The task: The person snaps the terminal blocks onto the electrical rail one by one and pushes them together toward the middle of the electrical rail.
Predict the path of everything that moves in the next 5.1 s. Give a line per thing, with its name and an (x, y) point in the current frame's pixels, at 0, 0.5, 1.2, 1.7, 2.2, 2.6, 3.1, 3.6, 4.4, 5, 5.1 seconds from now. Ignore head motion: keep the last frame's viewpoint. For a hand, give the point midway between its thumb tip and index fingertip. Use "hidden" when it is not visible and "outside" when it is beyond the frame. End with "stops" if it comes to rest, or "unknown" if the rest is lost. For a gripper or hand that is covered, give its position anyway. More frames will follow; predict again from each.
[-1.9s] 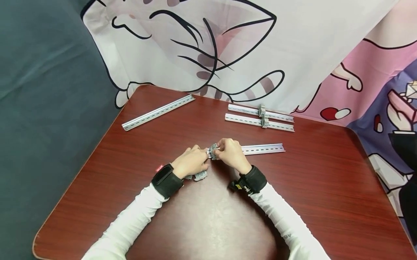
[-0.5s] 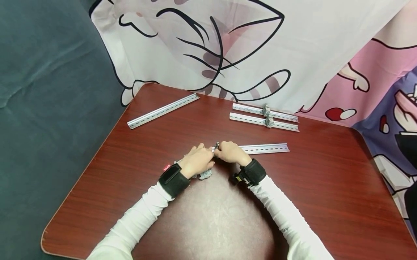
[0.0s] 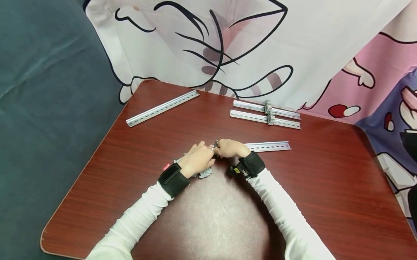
gray terminal block: (205, 173) (205, 173) (205, 173) (208, 167) (208, 168) (210, 164) (219, 161) (228, 150) stops
left hand: (207, 161) (207, 162) (205, 160) (203, 167) (201, 166) (206, 163) (216, 156) (212, 151) (209, 162) stops
right hand: (212, 153) (212, 152) (217, 156) (218, 155) (218, 154) (218, 157) (216, 160) (227, 152) (226, 150) stops

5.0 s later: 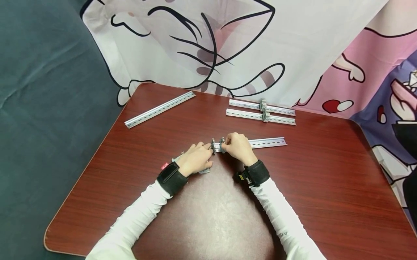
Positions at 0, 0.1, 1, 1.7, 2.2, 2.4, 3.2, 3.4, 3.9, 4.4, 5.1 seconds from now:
gray terminal block: (205, 170) (205, 170) (205, 170) (206, 167) (207, 167) (208, 166) (216, 158) (216, 155) (227, 144) (245, 139) (243, 142)
left hand: (206, 161) (206, 161) (204, 162) (201, 167) (201, 168) (201, 168) (210, 155) (211, 153) (212, 148) (208, 153) (205, 161)
right hand: (220, 147) (221, 146) (220, 145) (220, 146) (221, 147) (221, 145) (216, 154) (215, 154) (223, 146) (242, 141) (241, 143)

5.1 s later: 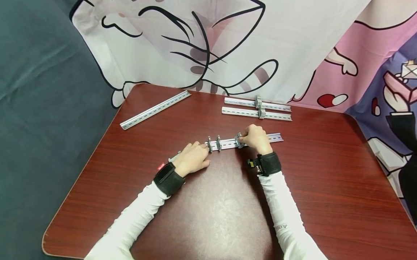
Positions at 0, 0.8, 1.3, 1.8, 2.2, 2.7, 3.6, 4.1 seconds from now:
gray terminal block: (239, 140) (244, 140) (251, 138) (251, 138) (251, 139) (249, 139) stops
right hand: (236, 141) (243, 139) (248, 139) (249, 137) (248, 140) (245, 141) (216, 146) (220, 145)

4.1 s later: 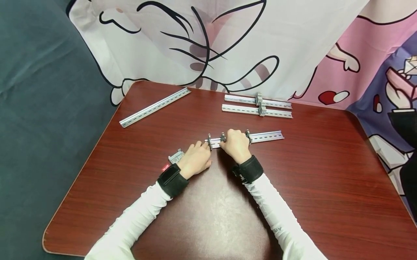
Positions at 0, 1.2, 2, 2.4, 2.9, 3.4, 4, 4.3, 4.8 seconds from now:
gray terminal block: (210, 142) (210, 142) (210, 142) (210, 142) (211, 141) (212, 140) (221, 139) (225, 138) (233, 137)
gray terminal block: (223, 139) (241, 137) (244, 137) stops
right hand: (220, 143) (240, 140) (243, 139) (214, 141) (206, 146) (207, 146) (218, 144) (223, 143) (230, 142)

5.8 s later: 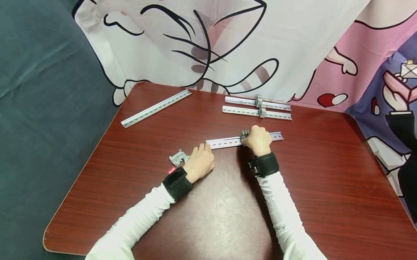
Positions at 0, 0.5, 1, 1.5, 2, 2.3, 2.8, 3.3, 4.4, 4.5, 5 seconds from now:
slotted metal rail: (245, 140) (245, 141) (252, 140) (258, 133) (259, 126) (260, 125) stops
slotted metal rail: (156, 108) (156, 108) (156, 108) (156, 108) (156, 108) (156, 108) (156, 108) (157, 109) (162, 117) (163, 118) (171, 123)
gray terminal block: (242, 136) (243, 138) (250, 137) (256, 130) (257, 125) (258, 124) stops
gray terminal block: (245, 135) (246, 138) (253, 135) (259, 128) (260, 123) stops
gray terminal block: (248, 134) (249, 137) (255, 134) (261, 126) (262, 122) stops
left hand: (206, 159) (195, 147) (171, 151) (170, 152) (167, 153) (166, 152) (163, 151) (166, 111) (174, 119) (175, 121) (182, 129)
right hand: (241, 141) (242, 140) (250, 138) (256, 130) (256, 124) (256, 121) (257, 118) (260, 126) (271, 137) stops

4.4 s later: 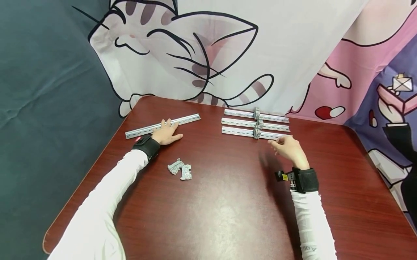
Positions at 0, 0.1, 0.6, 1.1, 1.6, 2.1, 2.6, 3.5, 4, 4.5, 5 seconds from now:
slotted metal rail: (164, 126) (165, 128) (172, 132) (180, 137) (190, 140) (201, 143) (218, 148) (244, 159) (247, 163) stops
left hand: (175, 129) (176, 130) (182, 138) (189, 145) (198, 150) (209, 154) (227, 161) (257, 172) (257, 171) (188, 166) (181, 169)
right hand: (266, 146) (266, 147) (263, 146) (263, 146) (262, 148) (258, 150) (257, 152) (264, 151) (268, 150) (268, 150) (264, 152)

